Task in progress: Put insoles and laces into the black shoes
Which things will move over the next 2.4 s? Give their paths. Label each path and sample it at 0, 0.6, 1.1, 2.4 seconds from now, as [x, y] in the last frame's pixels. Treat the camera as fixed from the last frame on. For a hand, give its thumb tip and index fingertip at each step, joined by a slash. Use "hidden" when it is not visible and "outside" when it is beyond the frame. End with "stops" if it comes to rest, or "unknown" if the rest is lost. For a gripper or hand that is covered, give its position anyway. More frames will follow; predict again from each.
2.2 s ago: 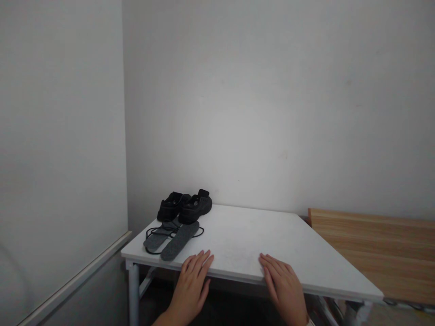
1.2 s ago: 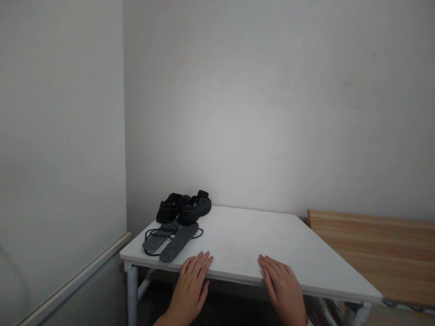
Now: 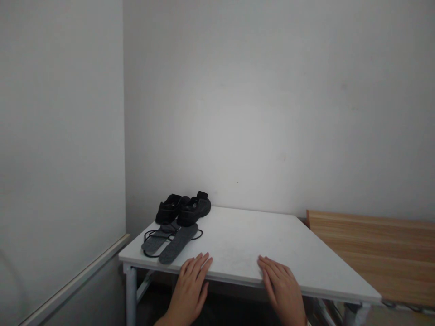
right hand: [263, 274]/[256, 261] [263, 272]/[257, 262] [263, 272]/[257, 263] [263, 284]/[255, 264]

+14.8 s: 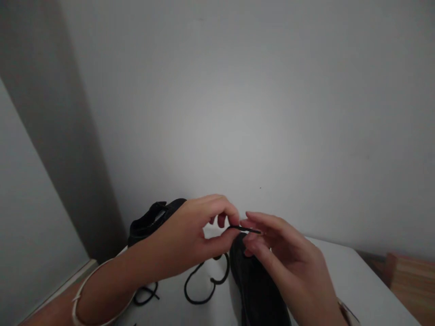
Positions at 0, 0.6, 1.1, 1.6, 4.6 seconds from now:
black shoe: [257, 288] [257, 288] [257, 288] [257, 288] [255, 260]
black shoelace: [212, 276] [261, 229] [270, 241] [281, 269] hidden
left hand: [229, 229]/[234, 230] [177, 164]/[172, 168] [159, 186]/[157, 187] [213, 223]/[211, 232] [228, 258]/[241, 258]
right hand: [248, 238]/[246, 220] [407, 199]/[415, 207] unknown

